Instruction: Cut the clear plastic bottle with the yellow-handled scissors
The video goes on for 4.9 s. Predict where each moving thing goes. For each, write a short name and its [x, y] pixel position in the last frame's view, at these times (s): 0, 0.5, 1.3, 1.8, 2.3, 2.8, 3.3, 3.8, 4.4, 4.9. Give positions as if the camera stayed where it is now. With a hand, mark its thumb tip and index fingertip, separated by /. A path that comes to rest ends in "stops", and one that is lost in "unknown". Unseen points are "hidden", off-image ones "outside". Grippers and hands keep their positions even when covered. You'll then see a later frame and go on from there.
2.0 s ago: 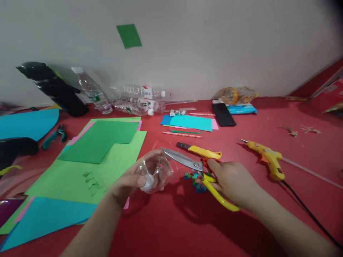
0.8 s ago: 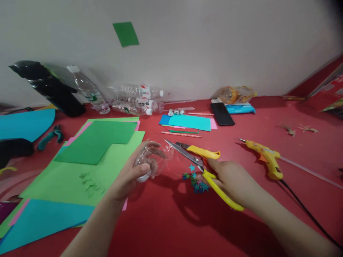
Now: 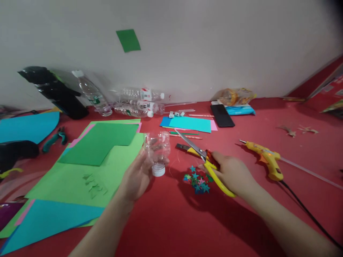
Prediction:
clear plastic bottle top with white cap: [158, 152] [151, 150] [152, 149] [153, 150] [160, 154] [161, 155] [162, 155] [160, 155] [162, 159] [160, 160]
left hand: [146, 148]/[157, 141] [150, 151]/[150, 138] [152, 150]/[148, 141] [159, 154]/[148, 142] [168, 165]/[156, 142] [168, 168]/[156, 142] [168, 170]/[156, 142] [167, 170]/[156, 142] [167, 175]/[160, 144] [167, 181]/[159, 145]

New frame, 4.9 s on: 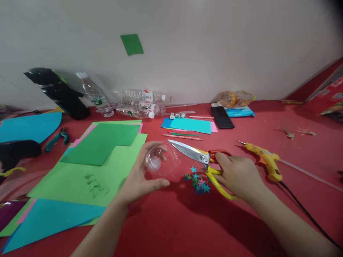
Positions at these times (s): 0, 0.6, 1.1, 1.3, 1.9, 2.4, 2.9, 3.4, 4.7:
clear plastic bottle top with white cap: [161, 160] [161, 162] [159, 161] [161, 164] [159, 166] [160, 165] [160, 166] [160, 165] [162, 172]
yellow-handled scissors: [205, 159] [204, 161] [204, 161] [203, 162] [203, 163] [203, 162] [203, 163] [202, 163] [201, 166]
left hand: [168, 181]/[161, 145] [167, 182]/[164, 149] [160, 181]/[158, 151] [161, 185]/[164, 156] [156, 187]/[164, 157] [156, 177]/[164, 151] [155, 178]/[164, 152] [153, 176]/[164, 153] [150, 183]/[164, 154]
right hand: [207, 164]/[216, 165] [207, 165]/[214, 164] [206, 165]/[214, 164] [203, 168]/[213, 164] [206, 167]/[213, 165] [201, 170]/[213, 167] [202, 169]/[213, 167] [206, 169]/[214, 168] [203, 170]/[212, 169]

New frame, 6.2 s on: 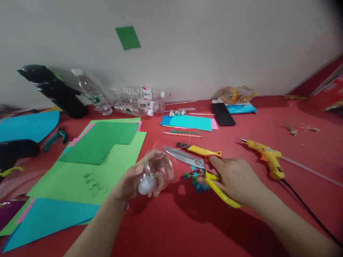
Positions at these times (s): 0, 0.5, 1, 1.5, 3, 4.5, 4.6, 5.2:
clear plastic bottle top with white cap: [156, 172] [153, 174] [150, 172] [154, 175] [152, 149] [153, 150] stops
yellow-handled scissors: [201, 165] [201, 166] [201, 165] [200, 167] [204, 156] [207, 153] [207, 155] [199, 161]
left hand: [141, 168]/[164, 159] [137, 166]/[167, 159] [137, 159]/[164, 159] [141, 161]/[168, 165] [153, 148]/[149, 139] [156, 150]/[149, 142] [160, 152]/[149, 144] [165, 159]/[144, 139]
right hand: [201, 171]/[213, 170] [200, 173]/[212, 172] [199, 172]/[213, 171] [197, 175]/[212, 172] [201, 163]/[213, 164] [202, 160]/[216, 165] [199, 165]/[214, 167] [197, 170]/[210, 171]

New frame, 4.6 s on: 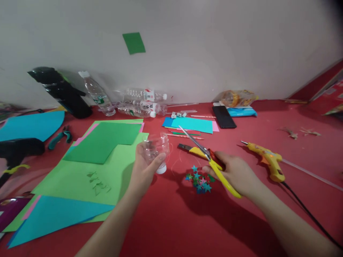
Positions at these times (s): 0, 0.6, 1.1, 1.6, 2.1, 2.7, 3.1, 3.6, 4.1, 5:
clear plastic bottle top with white cap: [157, 151] [158, 151] [164, 151] [164, 151] [162, 154] [166, 153] [166, 153] [165, 152] [164, 153] [162, 146]
yellow-handled scissors: [209, 156] [201, 162] [200, 161] [200, 161] [200, 161] [201, 160] [201, 160] [202, 160] [204, 157] [206, 141]
left hand: [163, 152]/[152, 144] [168, 159]/[148, 139] [171, 162]/[151, 141] [172, 162]/[150, 139] [171, 163]/[151, 144] [170, 163]/[152, 142] [171, 163]/[152, 141] [173, 163]/[152, 140] [171, 166]/[155, 138] [167, 146]/[160, 136]
right hand: [201, 166]/[215, 168] [199, 171]/[212, 172] [202, 171]/[212, 172] [203, 169]/[212, 170] [202, 168]/[212, 171] [202, 168]/[212, 170] [201, 168]/[212, 170] [204, 169]/[215, 170] [204, 166]/[215, 165] [215, 150]/[211, 143]

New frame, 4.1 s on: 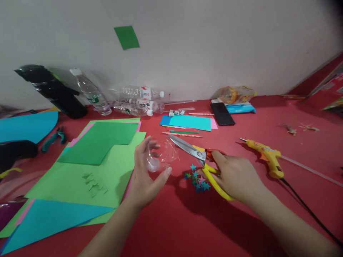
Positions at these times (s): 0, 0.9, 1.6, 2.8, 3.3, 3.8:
clear plastic bottle top with white cap: [161, 153] [159, 145] [168, 142] [208, 139] stops
yellow-handled scissors: [202, 156] [204, 139] [193, 139] [231, 129] stops
thin clear plastic trimmings: [174, 167] [174, 167] [174, 167] [174, 167] [166, 160] [160, 155]
left hand: [168, 166]/[150, 137] [164, 146]/[156, 135] [173, 142]/[168, 134] [177, 179]/[177, 182] [175, 155]/[176, 158] [156, 146]/[157, 142]
right hand: [202, 165]/[214, 164] [213, 148]/[210, 141] [201, 149]/[198, 142] [214, 139]/[221, 137] unknown

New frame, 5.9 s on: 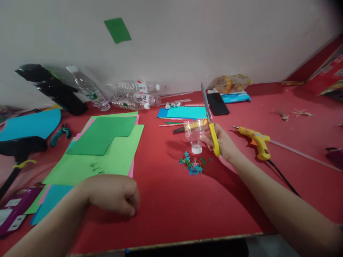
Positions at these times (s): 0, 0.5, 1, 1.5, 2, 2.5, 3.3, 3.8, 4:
clear plastic bottle top with white cap: [195, 136] [195, 136] [191, 138] [178, 141] [186, 149] [190, 143] [181, 142] [167, 140] [154, 137]
yellow-handled scissors: [211, 122] [211, 122] [209, 122] [211, 125] [211, 122] [218, 119] [207, 130] [197, 140] [198, 139]
left hand: [140, 208]/[137, 207] [158, 185]/[163, 184] [176, 157]/[176, 139] [177, 142]/[175, 143] [183, 153]/[185, 152] [167, 142]/[169, 146] [173, 136]/[184, 135] [165, 147]/[167, 134] [148, 138]/[153, 127]
right hand: [198, 137]/[206, 131] [198, 138]/[207, 131] [194, 141]/[203, 133] [197, 138]/[201, 135] [202, 132]/[202, 139] [201, 138]/[204, 135] [191, 143]/[200, 139] [189, 150]/[193, 145] [192, 150]/[200, 147]

